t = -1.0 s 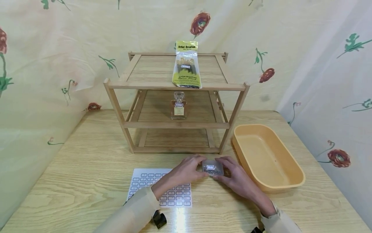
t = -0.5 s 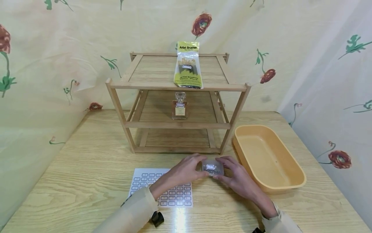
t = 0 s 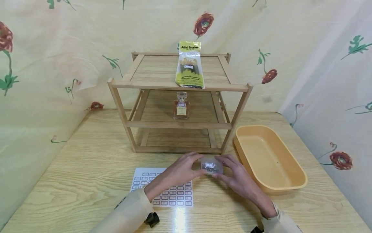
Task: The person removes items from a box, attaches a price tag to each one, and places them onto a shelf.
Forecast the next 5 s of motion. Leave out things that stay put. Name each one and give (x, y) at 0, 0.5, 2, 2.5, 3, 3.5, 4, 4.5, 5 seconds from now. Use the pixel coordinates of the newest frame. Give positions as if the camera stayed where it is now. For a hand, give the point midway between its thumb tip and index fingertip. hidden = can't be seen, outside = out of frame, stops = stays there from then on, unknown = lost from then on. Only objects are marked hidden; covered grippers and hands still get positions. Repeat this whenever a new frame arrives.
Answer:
small clear plastic box with price tag: (212, 166) (210, 164) (204, 155) (203, 154) (202, 153) (200, 151) (200, 151) (199, 150) (197, 148)
left hand: (212, 163) (198, 158) (153, 135) (143, 131) (134, 128) (128, 124) (128, 122) (133, 120) (134, 120)
right hand: (221, 167) (220, 164) (215, 156) (214, 155) (212, 154) (211, 152) (210, 151) (208, 151) (205, 148)

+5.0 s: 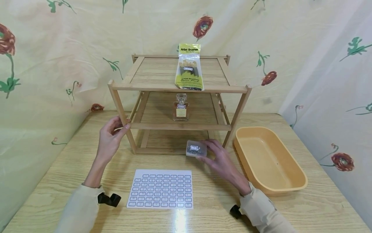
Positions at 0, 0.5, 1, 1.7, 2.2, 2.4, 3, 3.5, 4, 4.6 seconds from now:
small clear plastic box with price tag: (196, 150) (194, 146) (190, 143) (185, 141) (183, 141) stops
right hand: (205, 150) (202, 147) (198, 144) (193, 141) (191, 141) (190, 141) stops

